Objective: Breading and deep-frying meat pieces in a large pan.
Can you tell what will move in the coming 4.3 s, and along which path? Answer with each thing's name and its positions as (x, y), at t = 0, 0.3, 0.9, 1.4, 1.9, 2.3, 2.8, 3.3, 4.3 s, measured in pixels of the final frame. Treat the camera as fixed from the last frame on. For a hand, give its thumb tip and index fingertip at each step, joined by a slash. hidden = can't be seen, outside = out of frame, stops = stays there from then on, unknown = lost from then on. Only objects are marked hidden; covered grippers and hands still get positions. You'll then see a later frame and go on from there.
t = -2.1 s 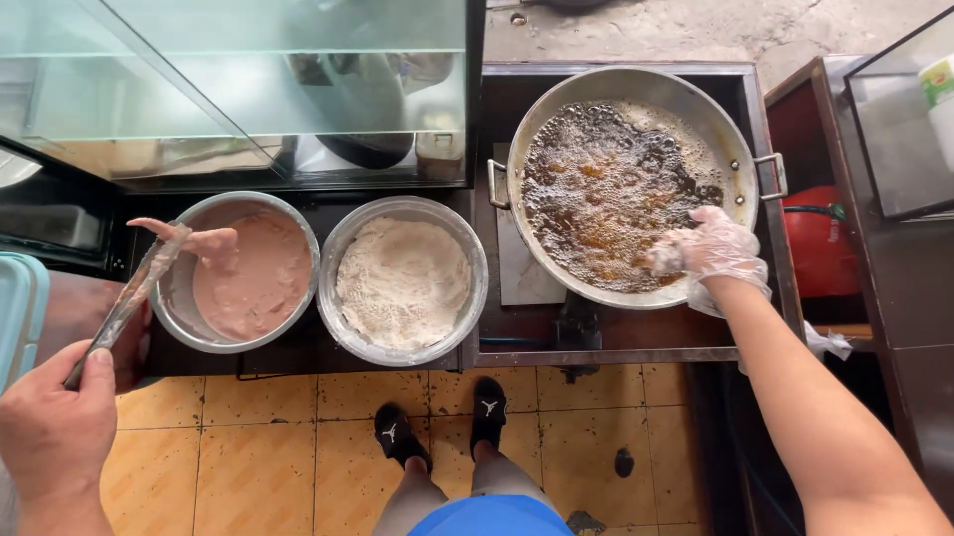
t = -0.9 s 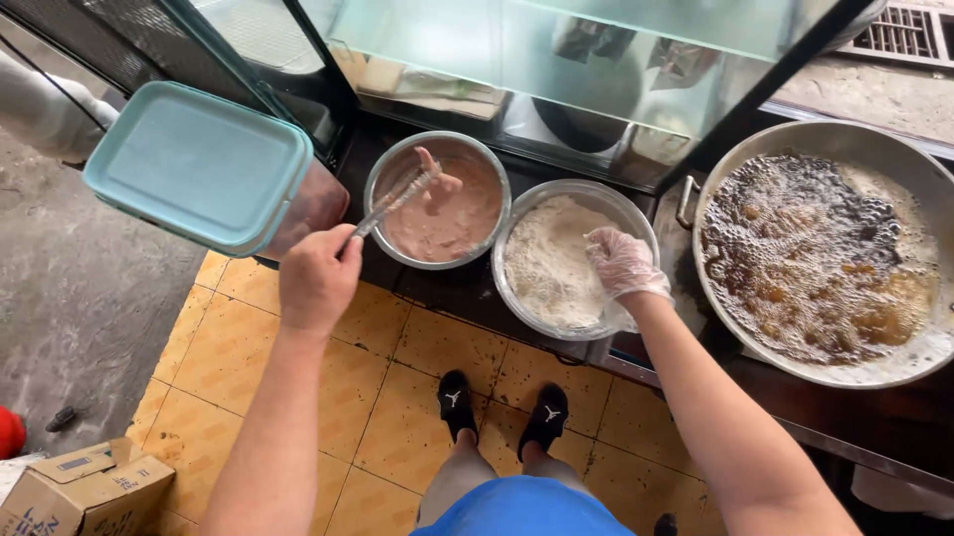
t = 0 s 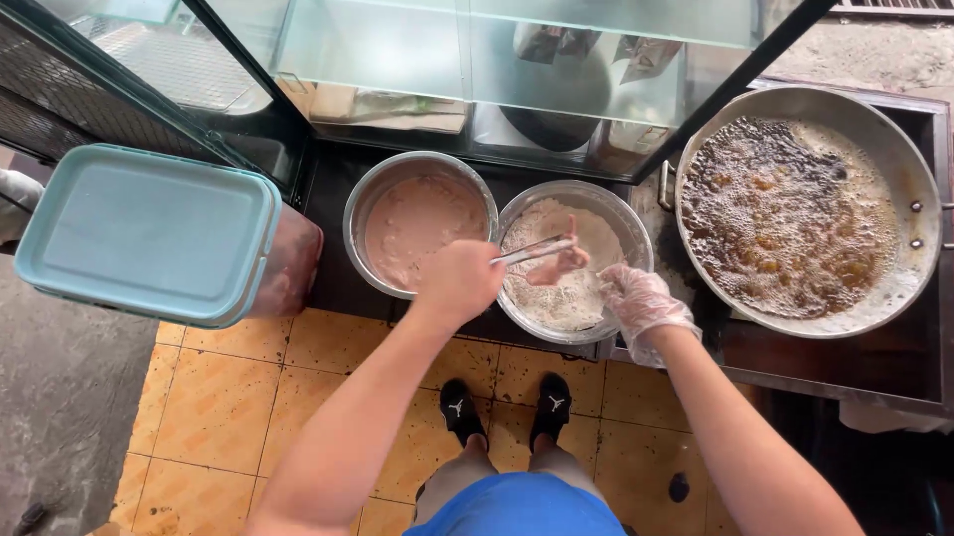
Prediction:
metal tongs: (525, 253) (530, 223) (379, 245) (390, 252) (452, 221) (416, 248) (431, 226) (379, 241) (366, 242)
battered chicken wing: (563, 261) (562, 238) hidden hidden hidden hidden hidden hidden hidden
battered chicken piece: hidden hidden hidden hidden hidden hidden (443, 220) (419, 208) (406, 204)
left hand: (501, 262)/(495, 265) (509, 230)/(498, 236) (359, 259)/(359, 264) (368, 267)/(365, 272) (443, 254)/(444, 254) (394, 262)/(390, 267) (411, 247)/(411, 253) (359, 254)/(357, 253) (344, 260)/(345, 259)
right hand: (602, 289)/(599, 279) (541, 294)/(531, 254) (527, 271)/(527, 257) (594, 214)/(593, 213) (591, 235)/(590, 227) (564, 293)/(584, 281) (584, 235)/(602, 228) (564, 251)/(584, 228) (555, 259)/(567, 250)

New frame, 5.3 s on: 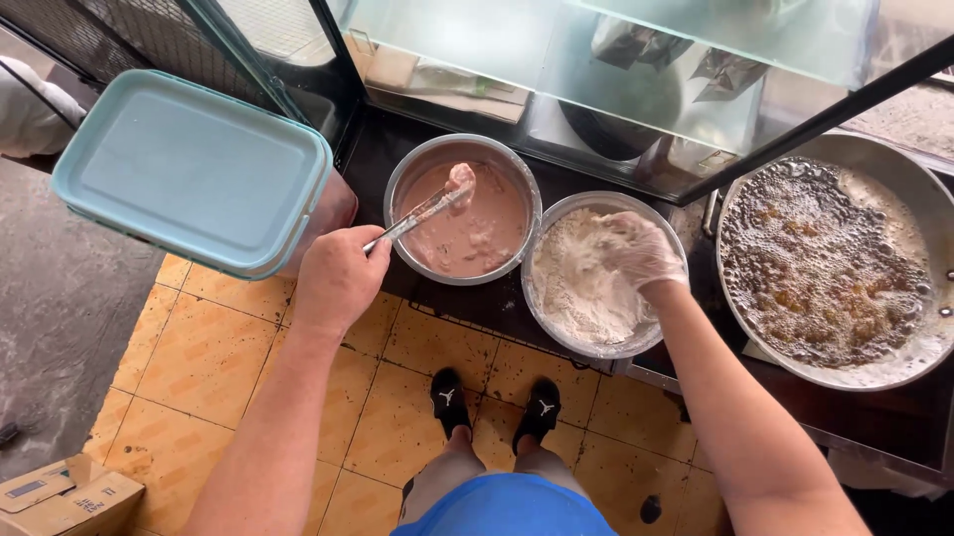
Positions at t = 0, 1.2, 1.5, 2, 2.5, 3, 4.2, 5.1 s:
metal tongs: (411, 220) (417, 222) (419, 221) (415, 219) (409, 209) (411, 207) (418, 213) (427, 241)
battered chicken wing: hidden hidden hidden hidden (628, 256) (608, 261) (748, 251) hidden
battered chicken piece: (461, 183) (466, 190) (464, 191) (466, 187) (472, 176) (475, 177) (452, 169) (478, 206)
left hand: (386, 238)/(385, 236) (390, 242)/(389, 238) (392, 242)/(391, 239) (386, 238)/(387, 234) (382, 227)/(382, 222) (381, 223)/(382, 221) (396, 235)/(385, 226) (395, 261)/(394, 255)
right hand: (595, 246)/(592, 231) (573, 275)/(586, 233) (569, 278)/(577, 229) (600, 245)/(617, 236) (627, 254)/(630, 244) (612, 254)/(624, 232) (749, 238)/(767, 229) (603, 270)/(600, 254)

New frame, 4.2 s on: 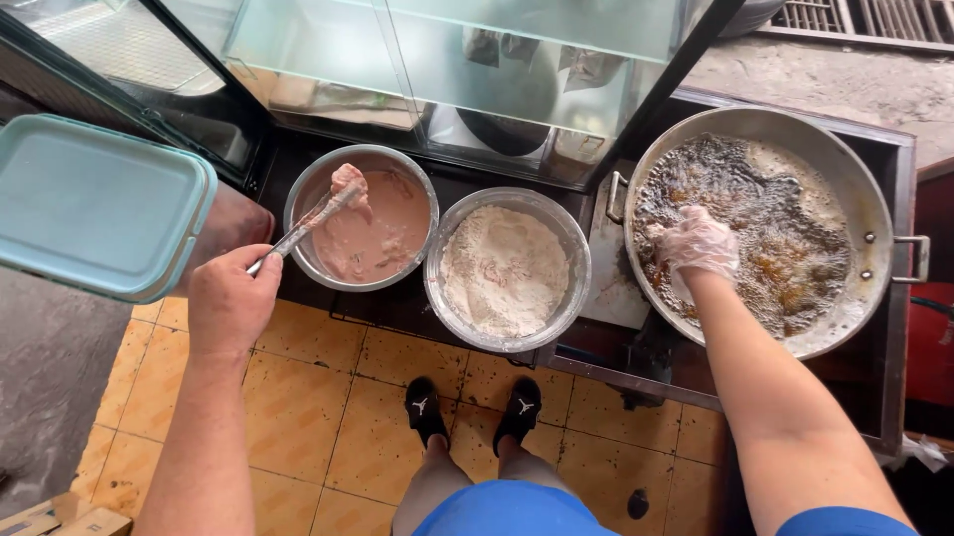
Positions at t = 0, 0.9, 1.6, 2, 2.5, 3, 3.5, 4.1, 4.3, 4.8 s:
metal tongs: (300, 231) (319, 257) (320, 241) (475, 281) (330, 268) (351, 269) (341, 227) (366, 228) (320, 227) (287, 210)
battered chicken piece: (350, 188) (387, 220) (396, 192) (526, 275) (517, 285) (510, 294) (510, 294) hidden hidden hidden
battered chicken piece: hidden hidden hidden hidden hidden hidden hidden (384, 218) (359, 204) (331, 177)
left hand: (275, 253)/(269, 246) (288, 278)/(290, 273) (279, 273)/(277, 272) (456, 288)/(452, 286) (298, 289)/(293, 296) (332, 287)/(337, 290) (320, 241)/(324, 248) (339, 250)/(341, 251) (300, 239)/(297, 243) (260, 228)/(264, 224)
right hand: (663, 229)/(682, 219) (515, 272)/(513, 257) (539, 272)/(540, 257) (556, 272)/(556, 257) (458, 264)/(491, 244) (465, 259)/(493, 256) (532, 256)/(551, 251) (469, 272)/(484, 271) (446, 282)/(440, 253) (518, 261)/(524, 252)

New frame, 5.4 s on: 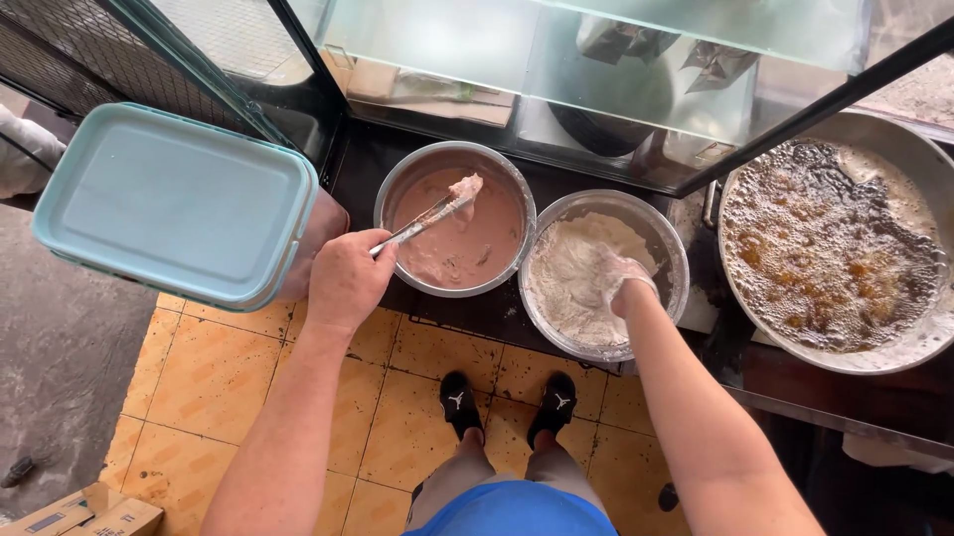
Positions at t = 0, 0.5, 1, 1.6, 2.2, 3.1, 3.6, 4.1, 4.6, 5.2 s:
metal tongs: (417, 225) (412, 228) (411, 230) (402, 230) (391, 233) (399, 238) (395, 235) (387, 232) (383, 228) (391, 231)
battered chicken piece: (465, 194) (459, 195) (459, 195) (452, 191) (442, 191) (448, 194) (447, 192) (445, 188) (451, 184) (456, 190)
left hand: (393, 243)/(390, 237) (387, 247)/(386, 243) (387, 249)/(385, 243) (379, 249)/(377, 245) (368, 254)/(368, 250) (375, 258)/(374, 252) (372, 255)/(371, 251) (361, 250)/(361, 243) stops
right hand: (603, 251)/(611, 270) (576, 258)/(578, 263) (600, 269)/(603, 253) (623, 244)/(592, 247) (549, 295)/(553, 274) (620, 290)/(595, 253) (599, 251)/(614, 277) (622, 256)/(627, 245) (617, 252)/(634, 242) (609, 252)/(634, 238)

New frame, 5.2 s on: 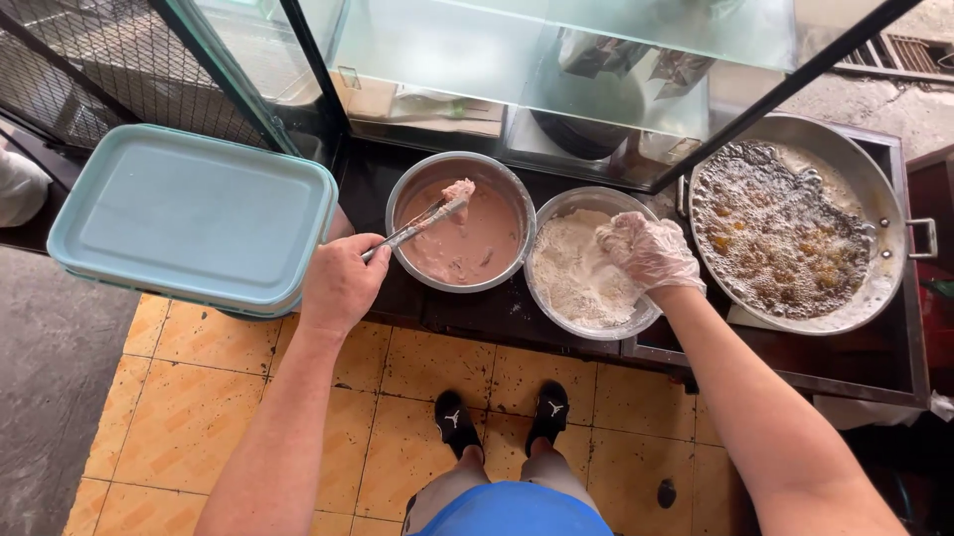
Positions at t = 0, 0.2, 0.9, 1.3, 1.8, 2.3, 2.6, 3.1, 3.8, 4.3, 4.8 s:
metal tongs: (411, 228) (411, 232) (425, 231) (420, 233) (405, 240) (445, 245) (426, 263) (462, 262) (563, 256) (422, 260) (450, 242)
battered chicken piece: (617, 238) (614, 243) (728, 229) (865, 236) (844, 243) hidden hidden hidden hidden hidden hidden
battered chicken piece: (458, 195) (458, 199) (479, 187) (478, 181) (465, 185) (497, 190) (469, 218) (523, 207) (627, 262) stops
left hand: (386, 247)/(384, 242) (387, 248)/(386, 245) (405, 254)/(393, 253) (406, 264)/(393, 262) (393, 272)/(378, 271) (431, 265)/(420, 263) (410, 283)/(405, 281) (444, 285)/(435, 279) (542, 268)/(526, 278) (404, 284)/(407, 287) (436, 267)/(433, 268)
right hand: (600, 238)/(619, 225) (604, 233)/(615, 219) (732, 222)/(740, 218) (861, 226)/(875, 233) (841, 237)/(877, 236) (676, 217)/(674, 209) (579, 252)/(572, 242) (618, 249)/(614, 240) (615, 250)/(612, 235) (559, 281)/(558, 259) (596, 252)/(600, 242)

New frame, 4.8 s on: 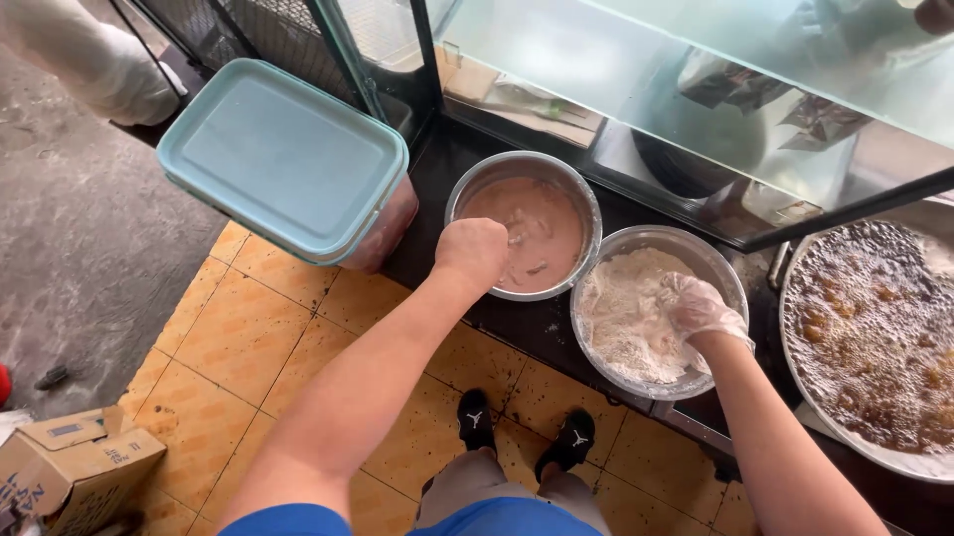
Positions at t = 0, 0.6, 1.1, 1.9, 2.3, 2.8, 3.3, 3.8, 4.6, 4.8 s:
metal tongs: (513, 235) (556, 241) (514, 240) (511, 237) (503, 234) (497, 231) (495, 231) (501, 238) (495, 235) (492, 235)
wide battered chicken piece: hidden hidden (557, 218) (560, 210) (551, 210) (545, 206) (544, 204) (551, 210) (546, 205) (542, 205)
left hand: (491, 255)/(488, 255) (535, 255)/(531, 260) (491, 248)/(483, 250) (491, 243)/(487, 239) (481, 240)/(477, 237) (475, 239)/(470, 235) (473, 239)/(469, 234) (479, 245)/(474, 240) stops
right hand: (661, 292)/(670, 283) (615, 337)/(598, 307) (674, 288)/(672, 275) (665, 295)/(681, 289) (628, 287)/(629, 289) (636, 311)/(635, 310) (626, 311)/(614, 278) (609, 295)/(629, 264) (632, 294)/(642, 268) (618, 314)/(625, 293)

